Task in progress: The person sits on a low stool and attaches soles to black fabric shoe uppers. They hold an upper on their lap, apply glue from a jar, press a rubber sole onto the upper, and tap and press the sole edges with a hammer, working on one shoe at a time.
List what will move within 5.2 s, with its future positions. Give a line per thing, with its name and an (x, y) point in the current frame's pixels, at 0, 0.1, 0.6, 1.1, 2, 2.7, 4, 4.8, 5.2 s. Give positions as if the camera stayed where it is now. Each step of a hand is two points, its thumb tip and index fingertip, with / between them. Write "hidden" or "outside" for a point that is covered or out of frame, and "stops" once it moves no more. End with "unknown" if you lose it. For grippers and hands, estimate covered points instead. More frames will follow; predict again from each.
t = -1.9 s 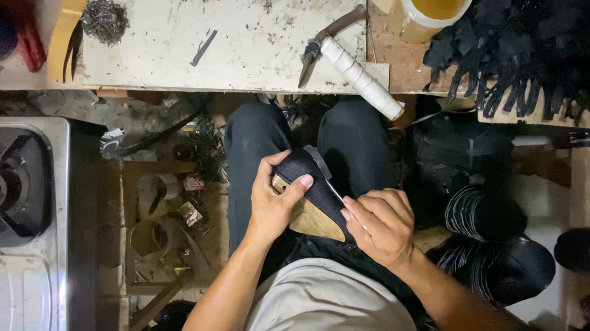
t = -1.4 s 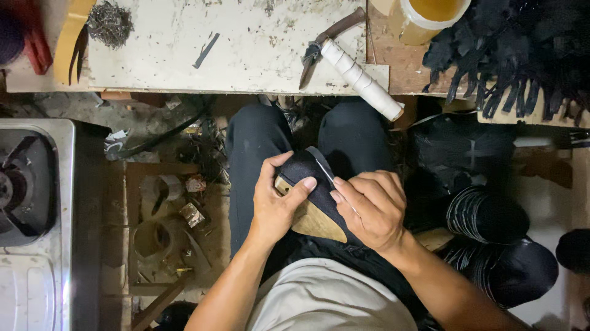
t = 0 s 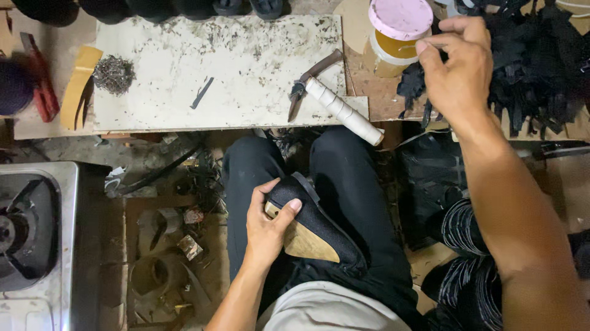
black soled shoe on wooden last: (313, 226) (315, 227) (314, 222) (311, 220) (310, 219) (314, 223) (313, 220) (311, 224) (300, 230)
thin metal glue applicator stick: (417, 46) (421, 50) (416, 77) (332, 207) (333, 217) (328, 202) (331, 207) (354, 132) (365, 95)
left hand: (297, 203)/(282, 185) (298, 203)/(283, 185) (299, 200)/(284, 182) (300, 199)/(286, 181) (300, 200)/(284, 181) (310, 209)/(289, 185) (310, 204)/(289, 181) (294, 199)/(281, 180) (267, 196)/(265, 182)
right hand: (424, 53)/(426, 47) (425, 52)/(426, 47) (438, 79)/(435, 78) (339, 213)/(338, 201) (337, 224)/(337, 214) (331, 207)/(330, 197) (338, 219)/(336, 209) (391, 132)/(391, 121) (387, 110)/(380, 83)

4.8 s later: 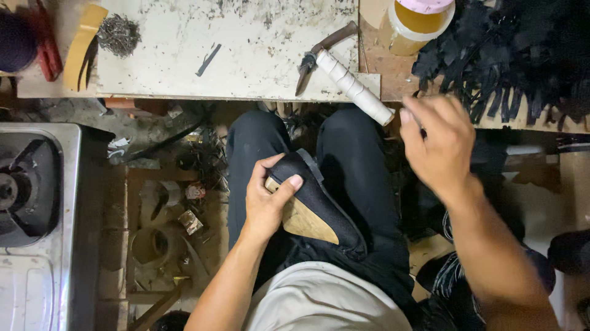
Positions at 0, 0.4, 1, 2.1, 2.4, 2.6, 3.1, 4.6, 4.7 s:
black soled shoe on wooden last: (313, 206) (302, 211) (307, 193) (318, 197) (330, 193) (332, 192) (300, 141) hidden hidden
thin metal glue applicator stick: (366, 113) (381, 75) stops
left hand: (298, 179)/(286, 159) (270, 174)/(269, 160) (259, 161)/(255, 149) (305, 205)/(307, 184) (319, 213)/(318, 185) (319, 215)/(316, 188) (284, 176)/(277, 135) unknown
right hand: (405, 114)/(406, 102) (403, 92)/(398, 61) (356, 231)/(361, 191) (354, 169)/(350, 144) (360, 155)/(366, 149) (358, 154)/(366, 152) (344, 174)/(341, 156) (306, 193)/(306, 179) (306, 194)/(307, 181)

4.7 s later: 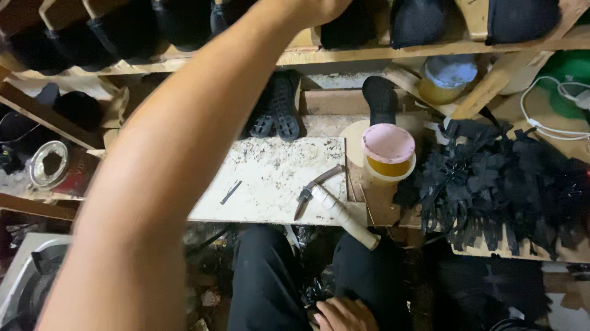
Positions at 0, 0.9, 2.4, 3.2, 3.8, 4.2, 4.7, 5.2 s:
black shoe upper on wooden last: (337, 23) (321, 279) outside outside outside (314, 329) (300, 311) (307, 317)
black rubber sole: (380, 103) (380, 103) (380, 103) (380, 103) (380, 103) (380, 103) (377, 104) (343, 110)
left hand: (336, 10)/outside (303, 323)/(298, 252) outside/(333, 320) (308, 314)/(308, 311) (298, 272)/(298, 284) (300, 273)/(300, 285) (295, 275)/(309, 275) (303, 269)/(315, 270)
right hand: (313, 315)/(314, 298) (336, 303)/(340, 273) outside/(342, 326) (324, 328)/(319, 301) (336, 295)/(337, 278) (344, 165)/(349, 155) (358, 111)/(389, 96) (344, 91)/(353, 89)

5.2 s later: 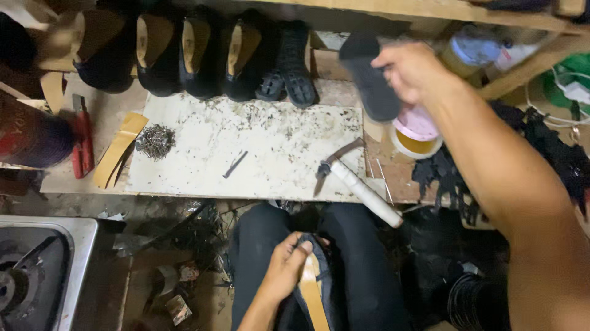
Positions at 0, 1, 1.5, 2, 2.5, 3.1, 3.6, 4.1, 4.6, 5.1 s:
black shoe upper on wooden last: (315, 289) (330, 322) (340, 320) (322, 327) outside outside outside outside (333, 280) (335, 274)
black rubber sole: (371, 78) outside outside outside outside outside outside outside (345, 301) (342, 292)
left hand: (309, 244)/(320, 243) (305, 282)/(322, 259) (325, 311)/(326, 275) outside/(299, 307) outside/(268, 317) outside/(268, 326) outside/(288, 329) outside (326, 328)/(315, 304) (334, 296)/(321, 276)
right hand: (368, 57)/(380, 55) (354, 330)/(347, 322) outside outside outside outside outside outside (353, 281)/(355, 260) (348, 298)/(352, 273)

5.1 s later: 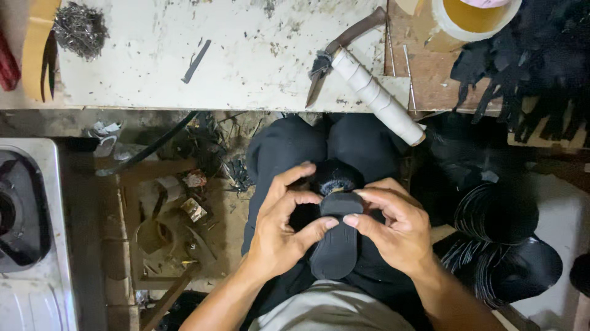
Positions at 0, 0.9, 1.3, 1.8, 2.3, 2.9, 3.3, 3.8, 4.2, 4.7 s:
black shoe upper on wooden last: (336, 198) (340, 192) (342, 222) (325, 251) (289, 255) (277, 265) (285, 270) (293, 270) (292, 271) (316, 266)
black rubber sole: (336, 234) (338, 229) (341, 254) (337, 272) (289, 279) (275, 291) (286, 294) (293, 294) (296, 295) (317, 282)
left hand: (332, 223)/(317, 202) (335, 207)/(329, 168) (352, 246)/(337, 221) (334, 274)/(320, 239) (275, 284)/(267, 259) (268, 299)/(254, 278) (273, 300)/(255, 289) (275, 303)/(257, 293) (272, 322)/(258, 291) (322, 295)/(316, 243)
right hand: (350, 221)/(358, 195) (354, 205)/(368, 188) (356, 243)/(369, 225) (347, 267)/(355, 252) (305, 281)/(311, 262) (289, 290)/(291, 284) (300, 295)/(303, 282) (312, 289)/(322, 278) (320, 283)/(325, 255) (327, 280)/(335, 274)

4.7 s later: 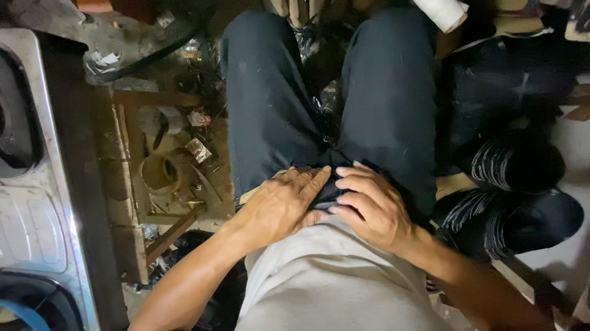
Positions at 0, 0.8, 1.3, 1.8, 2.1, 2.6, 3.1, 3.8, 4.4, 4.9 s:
black shoe upper on wooden last: (323, 190) (329, 194) (327, 201) (328, 205) (323, 200) (342, 146) (342, 154) (338, 164) (321, 177) (330, 164)
black rubber sole: (323, 207) (331, 212) (329, 222) (328, 228) (322, 222) (309, 143) (311, 156) (307, 165) (324, 178) (357, 164)
hammer with white wrapped handle: (441, 10) (441, 10) (441, 10) (441, 10) (441, 10) (441, 10) (441, 10) (441, 10) outside (416, 174)
left hand: (327, 219)/(324, 166) (318, 223)/(319, 183) (315, 233)/(319, 196) (317, 238)/(318, 202) (303, 227)/(306, 192) (331, 144)/(289, 36) (325, 124)/(321, 40) (299, 103)/(300, 45) (274, 95)/(301, 85) (328, 74)/(332, 78)
right hand: (333, 207)/(342, 199) (345, 212)/(353, 195) (349, 219)/(356, 192) (349, 228)/(351, 200) (339, 221)/(347, 182) (347, 187)/(349, 153) (349, 188)/(352, 167) (357, 178)/(318, 166) outside (406, 154)/(395, 130)

